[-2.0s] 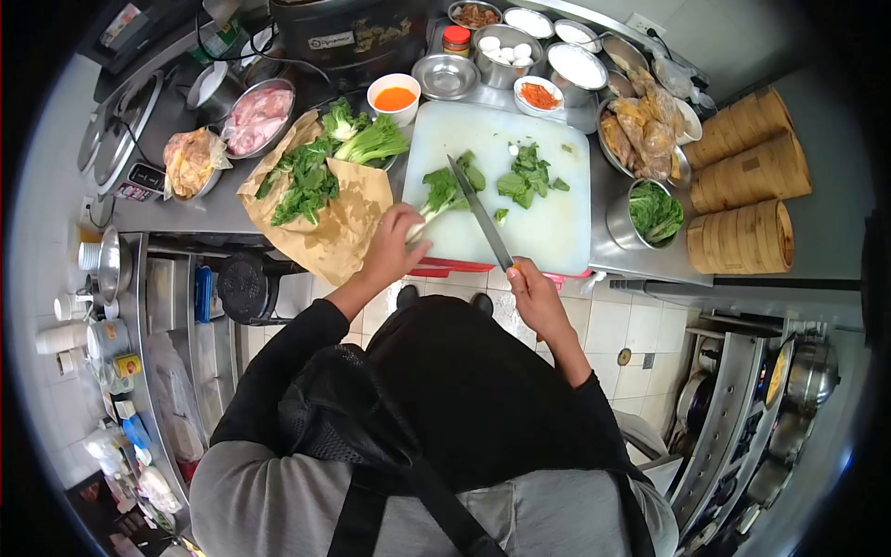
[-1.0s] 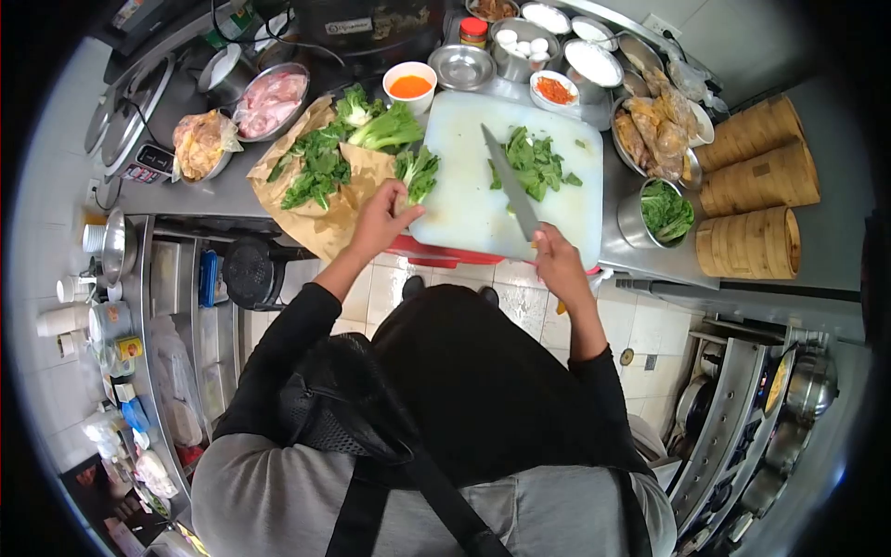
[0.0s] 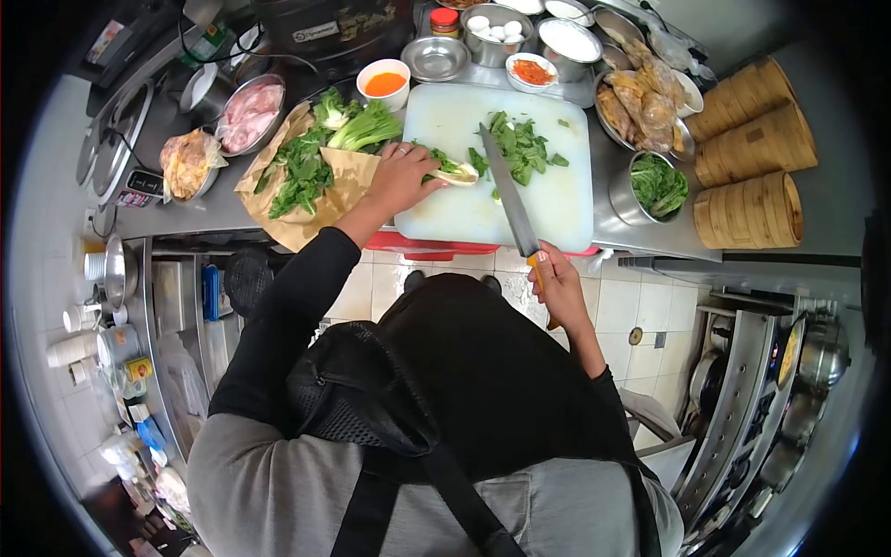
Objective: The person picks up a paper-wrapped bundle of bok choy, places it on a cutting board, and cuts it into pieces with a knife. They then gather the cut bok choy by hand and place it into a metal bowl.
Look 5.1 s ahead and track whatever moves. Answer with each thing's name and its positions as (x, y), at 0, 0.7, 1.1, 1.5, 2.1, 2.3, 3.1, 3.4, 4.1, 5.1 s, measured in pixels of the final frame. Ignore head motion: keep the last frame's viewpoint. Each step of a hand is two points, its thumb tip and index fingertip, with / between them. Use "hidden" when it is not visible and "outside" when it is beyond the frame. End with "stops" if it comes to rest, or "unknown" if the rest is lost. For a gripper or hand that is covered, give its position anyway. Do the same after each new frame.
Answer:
kitchen knife with orange handle: (521, 227) (520, 239) (514, 235) (512, 216) (533, 224) (519, 228) (508, 232) (500, 228) (514, 253) (523, 177)
bok choy head: (445, 167) (456, 158) (456, 157) (456, 152) (458, 156) (453, 166) (435, 184) (434, 180) (430, 168) (441, 176)
single bok choy stalk: hidden hidden hidden (448, 130) (466, 109) stops
left hand: (441, 184)/(439, 165) (450, 163)/(445, 154) (448, 167)/(445, 159) (445, 141)/(438, 139) (442, 166)/(449, 153) (442, 174)/(452, 161) (426, 200)/(428, 186) (424, 189)/(426, 177) (443, 195)/(445, 185) (425, 180)/(433, 169)
right hand: (539, 254)/(533, 243) (542, 270)/(533, 259) (532, 254)/(522, 244) (528, 243)/(523, 232) (551, 276)/(556, 255) (537, 272)/(540, 251) (529, 270)/(529, 255) (517, 254)/(519, 239) (545, 283)/(538, 278) (534, 208)/(536, 182)

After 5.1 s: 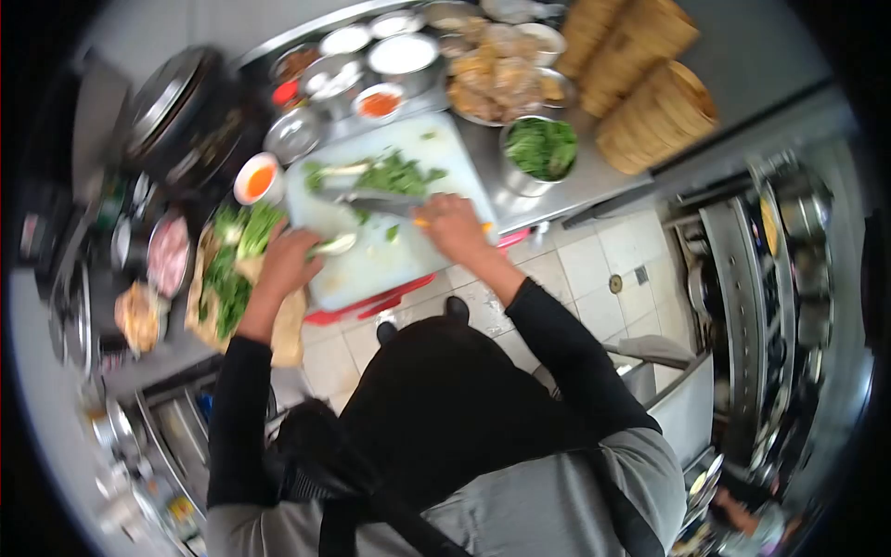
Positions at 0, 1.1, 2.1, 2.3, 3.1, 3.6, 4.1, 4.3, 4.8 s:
kitchen knife with orange handle: (404, 209) (382, 211) (383, 206) (382, 205) (415, 197) (409, 269) (396, 284) (394, 251) (404, 283)
bok choy head: hidden (220, 303) (227, 326) (217, 324) (298, 239) (342, 253) (343, 260) (331, 271) (324, 263)
left hand: (318, 257)/(321, 243) (227, 309)/(217, 298) (212, 326)/(207, 317) (201, 326)/(199, 318) (285, 262)/(279, 235) (337, 283)/(332, 270) (346, 291)/(340, 278) (330, 291)/(328, 274) (332, 267)/(325, 253)
right hand: (424, 233)/(415, 209) (455, 194)/(455, 177) (434, 228)/(432, 213) (434, 227)/(432, 213) (433, 225)/(433, 209) (445, 290)/(442, 286) (420, 300)/(422, 290) (412, 260)/(414, 261) (433, 309)/(431, 295)

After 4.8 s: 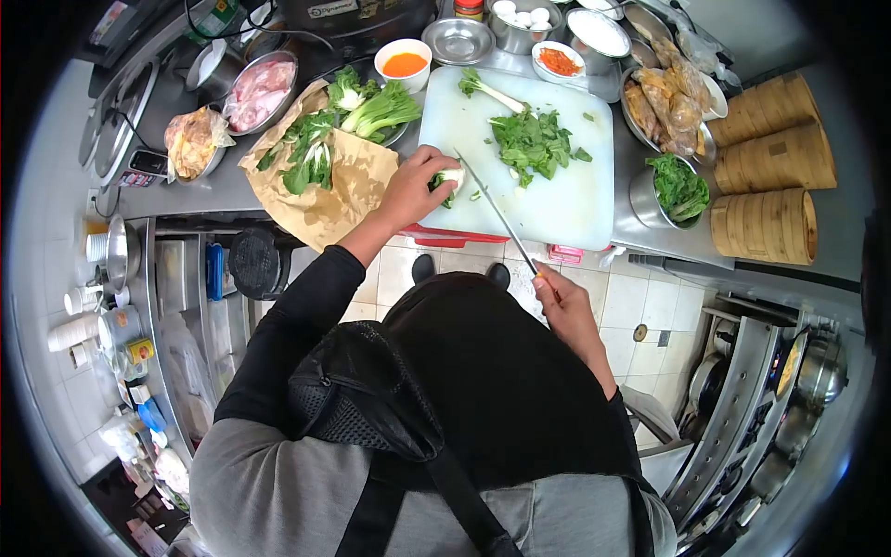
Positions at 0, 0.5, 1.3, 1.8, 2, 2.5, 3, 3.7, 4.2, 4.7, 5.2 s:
kitchen knife with orange handle: (517, 240) (509, 210) (523, 219) (586, 166) (556, 148) stops
bok choy head: (448, 178) (450, 171) (456, 153) (465, 162) (456, 164) (697, 214) hidden hidden hidden hidden hidden
bok choy head: (312, 130) (312, 130) (312, 130) (312, 130) (312, 130) (312, 130) (312, 130) (302, 131) (324, 113) (290, 113) (305, 143)
left hand: (454, 186)/(455, 168) (447, 174)/(454, 165) (444, 184)/(445, 171) (440, 179)/(487, 147) (452, 183)/(477, 158) (685, 216)/(705, 207) (404, 150)/(409, 137) (263, 155)/(264, 140) (307, 133)/(307, 106) (265, 117)/(272, 102) (275, 135)/(276, 125)
right hand: (538, 280)/(538, 264) (530, 242)/(527, 234) (555, 230)/(549, 230) (598, 210)/(602, 186) (647, 228)/(658, 211) (685, 244)/(691, 239) (626, 261)/(628, 257) (547, 198)/(553, 189) (544, 208)/(552, 202) (532, 189)/(537, 183) (575, 181)/(581, 175)

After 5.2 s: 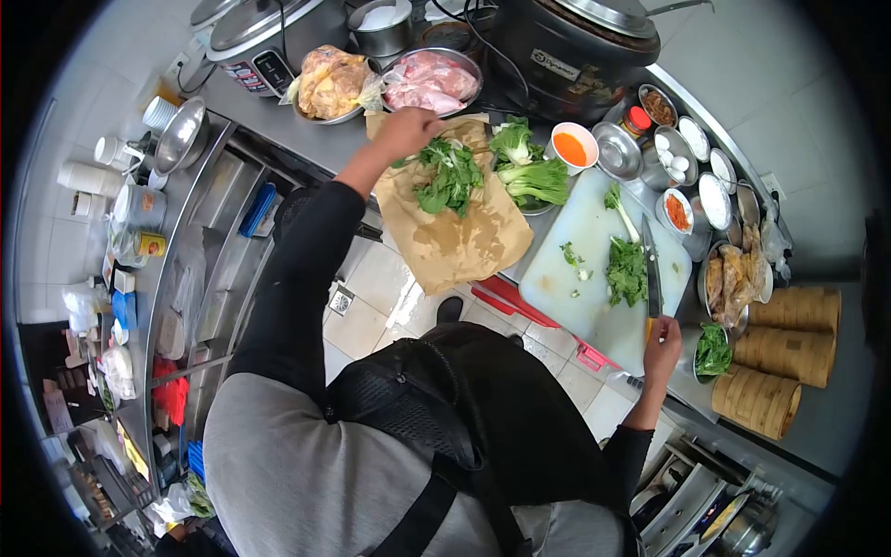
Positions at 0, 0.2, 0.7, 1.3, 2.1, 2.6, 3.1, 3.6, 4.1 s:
kitchen knife with orange handle: (654, 295) (654, 296) (671, 315) (639, 313) (615, 307) (617, 324) (609, 360) (607, 359) (627, 362)
bok choy head: (450, 162) (453, 174) (465, 143) (613, 249) (575, 267) (580, 280) (582, 285) (583, 285) (596, 260)
left hand: (436, 139)/(438, 129) (451, 150)/(462, 137) (462, 134)/(476, 115) (597, 253)/(605, 233) (562, 278)/(566, 260) (563, 287)/(584, 289) (595, 297)/(600, 283) (597, 294)/(599, 280) (591, 288)/(596, 281)
right hand: (654, 322)/(660, 319) (647, 340)/(656, 335) (662, 341)/(667, 334) (642, 336)/(635, 331) (625, 332)/(623, 321) (629, 342)/(623, 331) (603, 393)/(608, 378) (598, 392)/(606, 376) (629, 394)/(629, 383)

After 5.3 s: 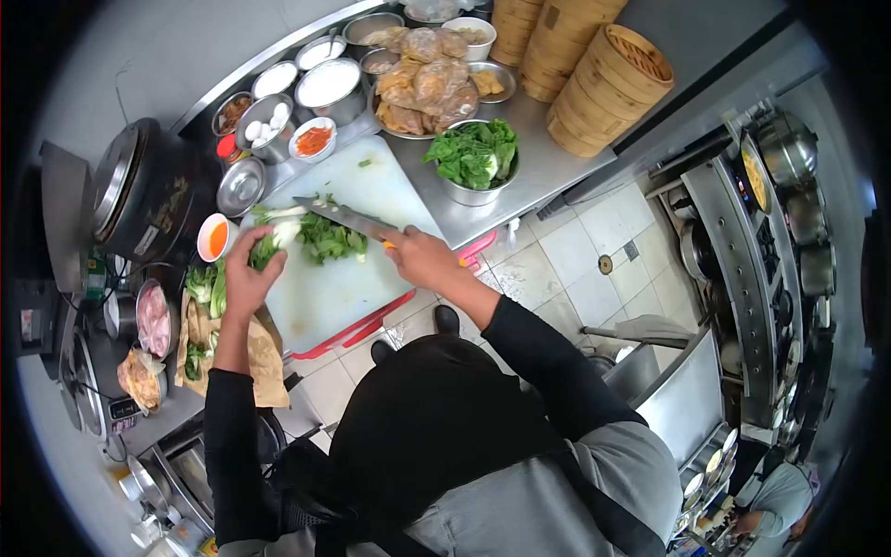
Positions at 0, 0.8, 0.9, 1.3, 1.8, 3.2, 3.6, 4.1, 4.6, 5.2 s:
kitchen knife with orange handle: (373, 228) (372, 202) (372, 202) (359, 187) (373, 180) (373, 180) (373, 180) (373, 180) (373, 180) (404, 202)
brown wrapping paper: (230, 348) (230, 348) (230, 348) (230, 348) (230, 357) (272, 320) (289, 307) (283, 298) (286, 279) (275, 280)
single bok choy stalk: (278, 213) (278, 213) (279, 219) (281, 244) (291, 238) (291, 238) (285, 244) (256, 263) hidden hidden
pile of chopped green leaves: (331, 237) (331, 237) (331, 237) (331, 237) (331, 237) (331, 237) (318, 253) (277, 293) (317, 308) (316, 298)
left hand: (281, 257)/(274, 231) (373, 204)/(360, 179) (305, 204)/(282, 185) (314, 269)/(282, 241) (182, 382)/(163, 381) (267, 328)/(261, 316) (273, 332)/(269, 316) (267, 326)/(271, 308) (299, 300)/(288, 276) (234, 369)/(226, 364)
right hand: (396, 247)/(389, 233) (476, 295)/(474, 285) (447, 293)/(444, 279) (380, 204)/(375, 189) (316, 314)/(316, 307) (287, 316)/(278, 297) (305, 278)/(301, 246) (271, 296)/(275, 274) (364, 234)/(345, 218) (420, 233)/(416, 212)

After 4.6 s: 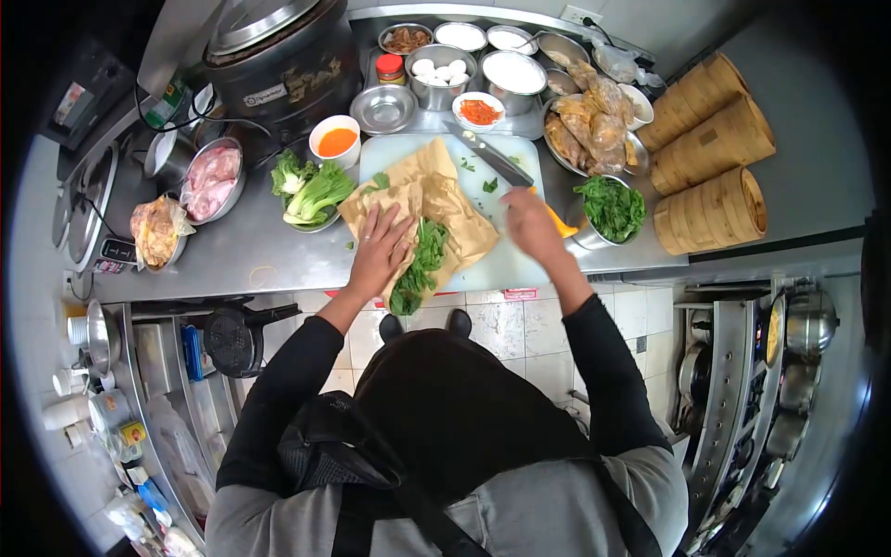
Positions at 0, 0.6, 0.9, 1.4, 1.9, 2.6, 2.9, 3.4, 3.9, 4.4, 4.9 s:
kitchen knife with orange handle: (518, 178) (538, 213) (540, 217) (527, 204) (535, 228) (532, 203) (525, 193) stops
brown wrapping paper: (420, 220) (432, 217) (432, 217) (432, 217) (432, 217) (431, 224) (400, 225) (394, 223) (402, 229) (385, 235) (389, 237)
single bok choy stalk: hidden hidden hidden hidden hidden hidden (395, 197) (395, 196) (393, 197) (362, 222) (357, 227)
pile of chopped green leaves: (420, 262) (428, 253) (428, 253) (428, 253) (424, 253) (418, 253) (412, 249) (410, 235) (411, 246) (380, 264) (377, 266)
left hand: (406, 245)/(410, 217) (279, 274)/(273, 265) (269, 266)/(265, 261) (395, 233)/(396, 225) (504, 274)/(502, 210) (389, 253)/(378, 230) (334, 249)/(332, 237) (325, 245)/(319, 234) (375, 250)/(354, 238) (323, 275)/(320, 261) (336, 274)/(332, 262)
right hand: (504, 221)/(497, 199) (546, 247)/(550, 228) (549, 250)/(552, 232) (516, 234)/(526, 214) (563, 264)/(561, 240) (545, 235)/(547, 219) (462, 223)/(469, 218) (412, 303)/(407, 283) (440, 216)/(443, 207) (484, 251)/(500, 215) (435, 186)/(436, 158)

